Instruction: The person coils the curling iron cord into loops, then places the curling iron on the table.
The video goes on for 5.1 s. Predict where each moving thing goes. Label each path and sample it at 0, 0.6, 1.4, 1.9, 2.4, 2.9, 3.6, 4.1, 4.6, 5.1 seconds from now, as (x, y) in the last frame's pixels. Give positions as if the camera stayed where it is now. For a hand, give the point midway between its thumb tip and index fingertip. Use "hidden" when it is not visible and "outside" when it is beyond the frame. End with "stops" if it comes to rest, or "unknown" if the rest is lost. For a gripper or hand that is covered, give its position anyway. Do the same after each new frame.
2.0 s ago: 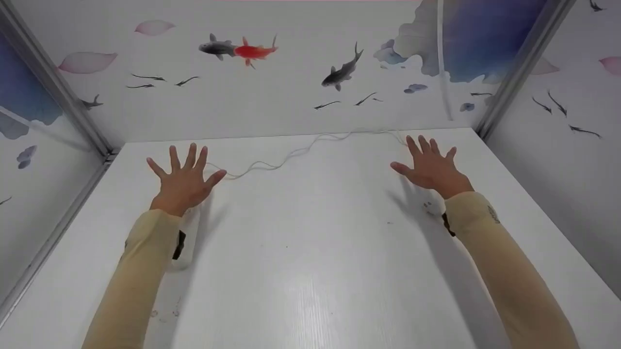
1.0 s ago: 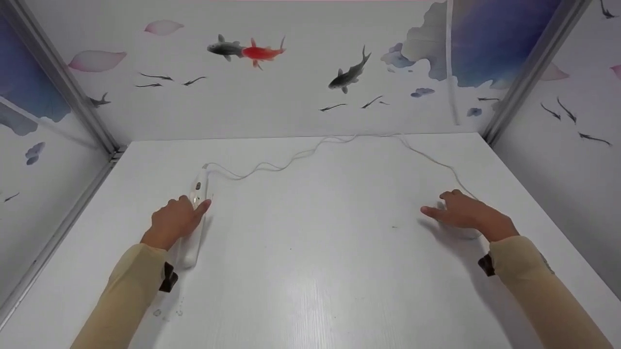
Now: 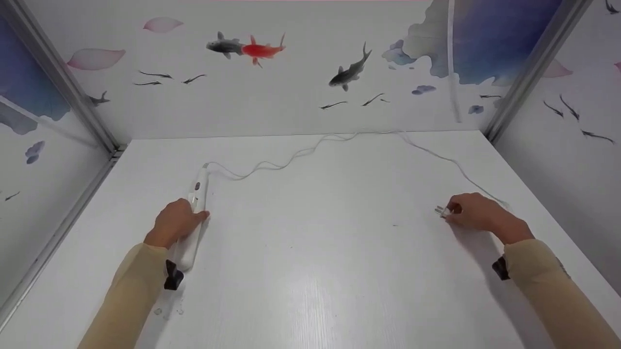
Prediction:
white corded curling iron: (196, 217) (200, 203) (235, 198) (258, 191) (281, 186) (299, 189) (295, 185) (304, 189) (313, 201) (317, 213)
left hand: (207, 218) (211, 211) (246, 199) (273, 192) (295, 188) (312, 189) (307, 186) (315, 193) (322, 208) (326, 221)
right hand: (450, 217) (472, 214) (488, 216) (460, 204) (401, 200) (368, 195) (370, 200) (377, 209) (364, 209) (367, 200)

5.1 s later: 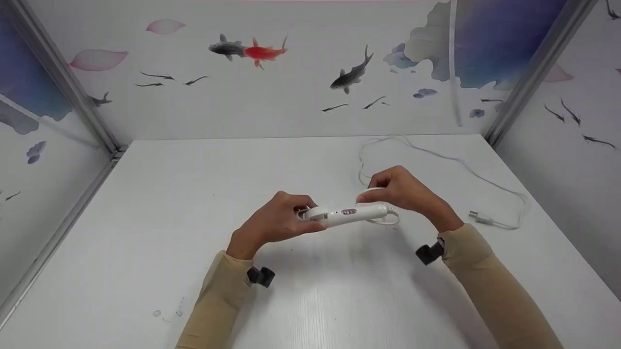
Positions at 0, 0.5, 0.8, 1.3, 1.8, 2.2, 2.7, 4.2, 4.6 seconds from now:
white corded curling iron: (318, 216) (313, 207) (302, 198) (293, 190) (292, 192) (298, 197) (309, 208) (292, 191) (298, 195)
left hand: (326, 223) (320, 213) (311, 202) (301, 194) (302, 196) (309, 204) (317, 216) (300, 195) (307, 201)
right hand: (368, 203) (355, 193) (355, 189) (356, 198) (361, 207) (361, 196) (354, 184) (348, 201) (353, 206)

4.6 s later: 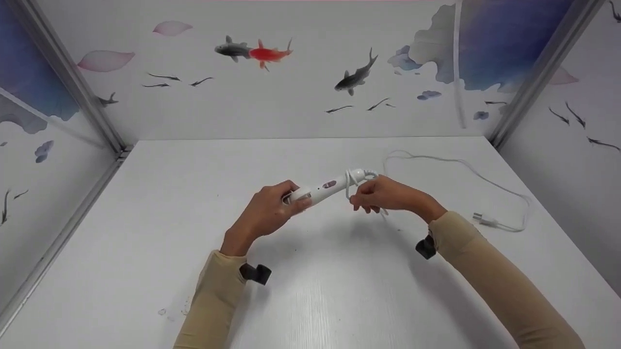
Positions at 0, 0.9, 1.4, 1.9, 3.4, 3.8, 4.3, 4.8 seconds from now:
white corded curling iron: (303, 196) (321, 211) (317, 210) (305, 199) (321, 214) (316, 212) (308, 199) (310, 198)
left hand: (311, 201) (328, 215) (324, 215) (311, 202) (327, 218) (323, 214) (314, 202) (317, 200)
right hand: (357, 206) (366, 194) (366, 187) (357, 201) (364, 195) (357, 189) (361, 201) (365, 213)

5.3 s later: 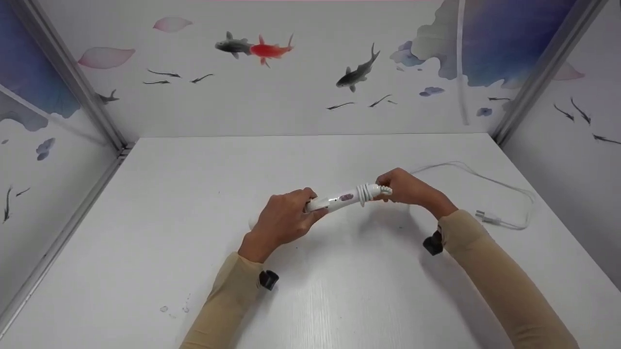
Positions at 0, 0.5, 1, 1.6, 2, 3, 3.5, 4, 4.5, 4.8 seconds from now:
white corded curling iron: (318, 206) (321, 214) (316, 210) (311, 198) (311, 199) (314, 205) (318, 213) (312, 202) (307, 195) (304, 194)
left hand: (325, 209) (329, 218) (323, 213) (316, 201) (317, 202) (320, 209) (325, 217) (317, 207) (311, 200) (309, 198)
right hand: (377, 199) (365, 195) (356, 191) (361, 207) (355, 214) (363, 202) (357, 195) (343, 187) (350, 192) (345, 204)

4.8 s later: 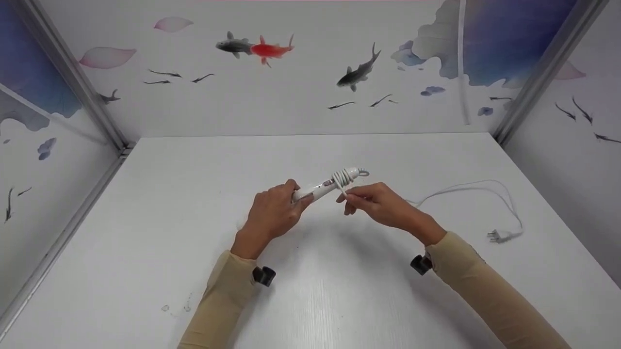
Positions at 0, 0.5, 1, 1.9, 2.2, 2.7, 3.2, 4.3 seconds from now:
white corded curling iron: (305, 194) (308, 196) (316, 205) (319, 211) (312, 202) (308, 195) (309, 194) (317, 206)
left hand: (309, 198) (314, 200) (322, 209) (325, 215) (316, 205) (312, 199) (314, 198) (322, 210)
right hand: (345, 204) (350, 217) (357, 209) (354, 191) (352, 190) (349, 208) (352, 214) (358, 187)

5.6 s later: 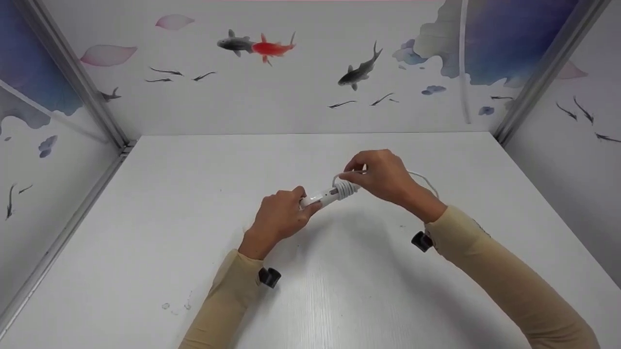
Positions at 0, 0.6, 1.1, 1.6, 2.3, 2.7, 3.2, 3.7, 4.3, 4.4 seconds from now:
white corded curling iron: (312, 202) (308, 193) (310, 192) (313, 196) (320, 207) (323, 212) (314, 204) (310, 193) (305, 187) (305, 187)
left hand: (318, 205) (312, 196) (314, 196) (318, 200) (327, 211) (329, 218) (322, 207) (314, 197) (310, 193) (310, 193)
right hand: (347, 177) (356, 203) (361, 212) (355, 206) (357, 198) (352, 191) (346, 181) (345, 189) (347, 201) (349, 202)

